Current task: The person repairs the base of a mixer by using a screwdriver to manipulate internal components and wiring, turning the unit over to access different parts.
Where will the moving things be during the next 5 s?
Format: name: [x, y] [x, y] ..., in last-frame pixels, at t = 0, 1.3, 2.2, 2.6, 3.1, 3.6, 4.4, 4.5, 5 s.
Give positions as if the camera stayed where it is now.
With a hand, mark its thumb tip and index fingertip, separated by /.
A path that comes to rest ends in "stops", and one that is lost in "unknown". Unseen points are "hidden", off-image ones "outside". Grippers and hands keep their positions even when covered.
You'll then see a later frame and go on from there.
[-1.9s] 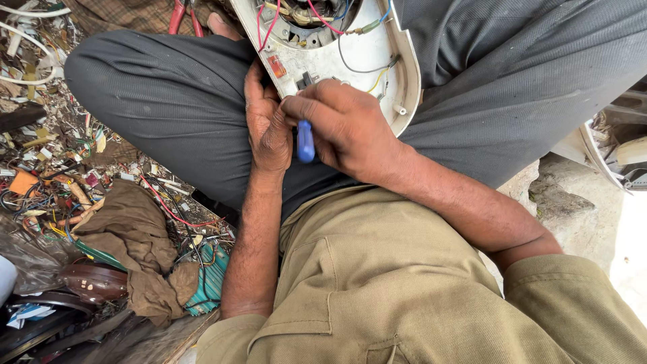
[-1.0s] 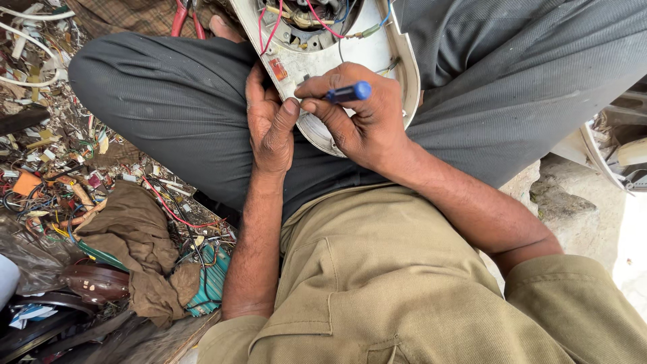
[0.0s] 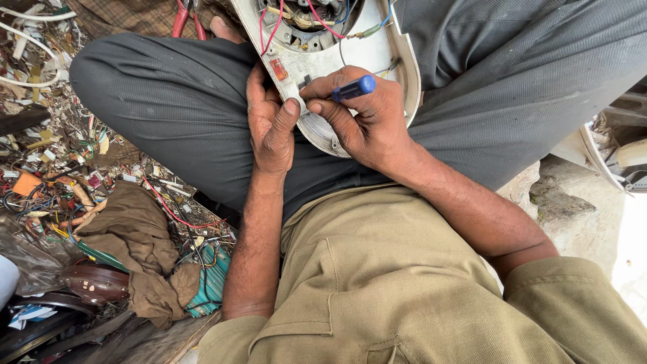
blue-handled screwdriver: [340, 94] [363, 72] [356, 70] [312, 185] [217, 203] [286, 197] [291, 170] [297, 166] [305, 153]
left hand: [292, 105]/[267, 56] [291, 103]/[268, 52] [291, 102]/[271, 53] [344, 200]/[311, 151] [252, 166]/[242, 158] [303, 172]/[302, 160] [303, 152]/[300, 145] [306, 149]/[303, 143] [313, 139]/[313, 127]
right hand: [311, 105]/[308, 94] [323, 85]/[318, 80] [319, 89]/[316, 82] [325, 192]/[303, 160] [422, 298]/[405, 263] [541, 359]/[503, 327] [475, 181]/[444, 142] [410, 73]/[442, 21] [385, 58]/[379, 26]

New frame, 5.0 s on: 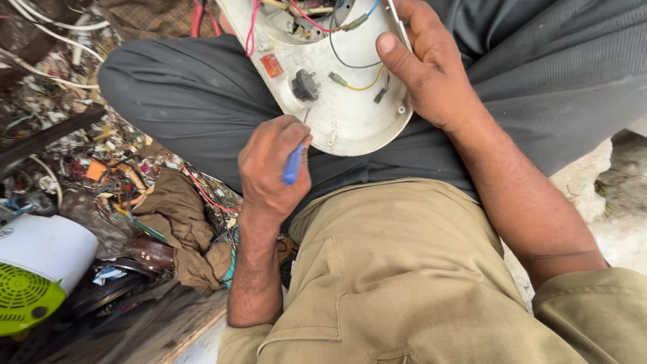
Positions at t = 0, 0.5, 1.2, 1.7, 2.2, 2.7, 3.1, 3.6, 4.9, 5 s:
blue-handled screwdriver: [296, 155] [298, 157] [295, 146] [296, 150] [293, 162] [333, 169] [334, 161] [341, 168] [339, 156] [340, 155]
white mixer base with exposed motor and wires: [315, 38] [315, 38] [316, 37] [314, 32] [309, 32] [303, 30] stops
left hand: [306, 138]/[301, 128] [304, 146]/[307, 132] [307, 135]/[306, 127] [306, 141]/[308, 131] [309, 140]/[310, 128] [336, 150]/[346, 133] [344, 153]/[354, 135] [352, 150]/[355, 136] [354, 136]/[353, 125] [357, 137]/[355, 124]
right hand: [380, 43]/[377, 4] [382, 43]/[379, 8] [385, 42]/[380, 10] [384, 41]/[380, 7] [385, 37]/[379, 6] [390, 35]/[374, 10] [390, 33]/[375, 10] [389, 34]/[374, 11] stops

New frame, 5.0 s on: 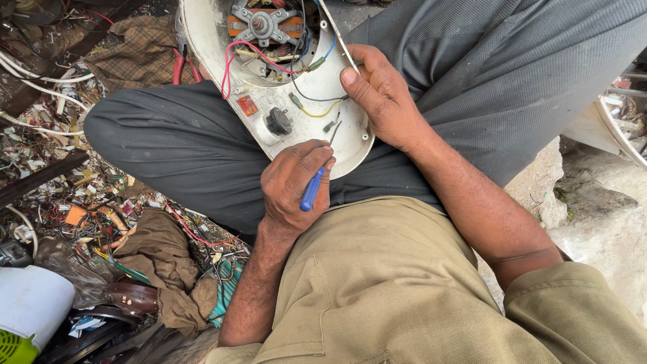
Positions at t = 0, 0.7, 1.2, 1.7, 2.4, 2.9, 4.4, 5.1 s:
blue-handled screwdriver: [317, 178] [318, 175] [288, 193] [312, 187] [322, 187] [305, 172] [243, 193] [317, 178]
white mixer base with exposed motor and wires: [278, 73] [279, 73] [277, 76] [276, 75] [276, 75] [279, 75] [274, 85] [254, 88]
left hand: [331, 161]/[328, 150] [332, 158]/[330, 149] [311, 174]/[308, 170] [329, 172]/[326, 168] [335, 179]/[333, 167] [321, 155]/[319, 150] [276, 180]/[274, 171] [319, 167]/[323, 142]
right hand: [347, 77]/[337, 55] [349, 77]/[341, 56] [347, 78]/[338, 60] [349, 75]/[339, 56] [348, 78]/[338, 56] [349, 75]/[336, 56] [337, 128]/[345, 80] [368, 76]/[359, 72]

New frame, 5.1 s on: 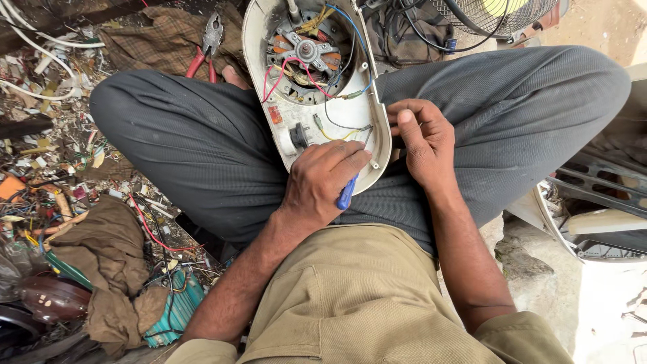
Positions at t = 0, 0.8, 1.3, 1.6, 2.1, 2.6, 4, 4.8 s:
blue-handled screwdriver: [351, 184] [346, 189] [347, 184] [350, 183] [345, 191] [340, 197] [320, 185] [314, 191]
left hand: [354, 175]/[365, 154] [358, 174]/[365, 162] [357, 167]/[364, 154] [359, 167]/[366, 154] [353, 177]/[362, 166] [348, 185]/[364, 169] [333, 181]/[331, 178] [331, 192]/[329, 189]
right hand: [404, 112]/[395, 108] [397, 112]/[390, 110] [395, 111]/[390, 110] [395, 111]/[390, 110] [396, 111]/[391, 110] [395, 112]/[391, 111] [384, 122]/[385, 112] [384, 123]/[386, 113]

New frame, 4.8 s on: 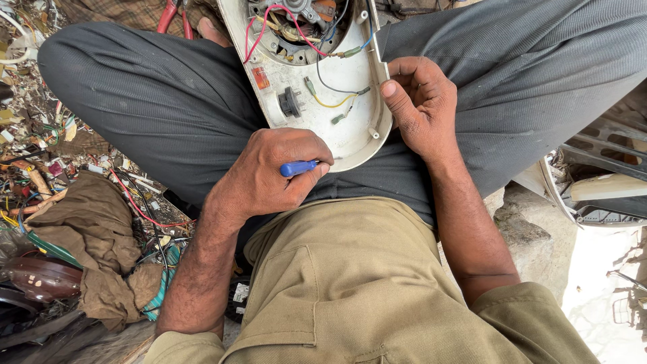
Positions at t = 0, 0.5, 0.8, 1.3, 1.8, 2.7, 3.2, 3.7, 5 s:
blue-handled screwdriver: [305, 166] [304, 170] [302, 170] [283, 182] [298, 222] [306, 218] [445, 100] hidden [186, 159]
white mixer base with exposed motor and wires: [306, 57] [304, 58] [305, 58] [305, 55] [306, 53] [310, 57] [304, 54] [312, 42] [328, 74]
left hand: [325, 167]/[323, 164] [321, 168]/[320, 165] [320, 170]/[320, 167] [311, 187]/[313, 184] [310, 213]/[321, 198] [329, 201]/[321, 197] [442, 84]/[451, 68] unknown
right hand: [385, 87]/[387, 75] [384, 86]/[387, 74] [384, 86]/[387, 74] [387, 87]/[388, 74] [392, 80]/[396, 65] [393, 81]/[395, 74] [397, 78]/[404, 66] [400, 85]/[400, 74] [406, 87]/[415, 56]

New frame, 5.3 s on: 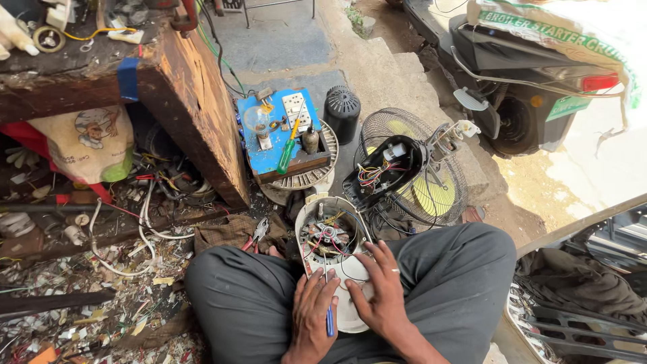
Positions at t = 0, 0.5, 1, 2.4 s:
blue-handled screwdriver: [330, 313] [330, 311] [331, 311] [349, 307]
white mixer base with exposed motor and wires: [335, 259] [342, 259] [342, 260] [337, 240]
left hand: [333, 300]/[333, 279] [335, 297]/[338, 276] [336, 297]/[337, 275] [345, 300]/[341, 291]
right hand: [352, 282]/[361, 256] [349, 282]/[353, 260] [348, 283]/[351, 260] [357, 305]/[348, 281]

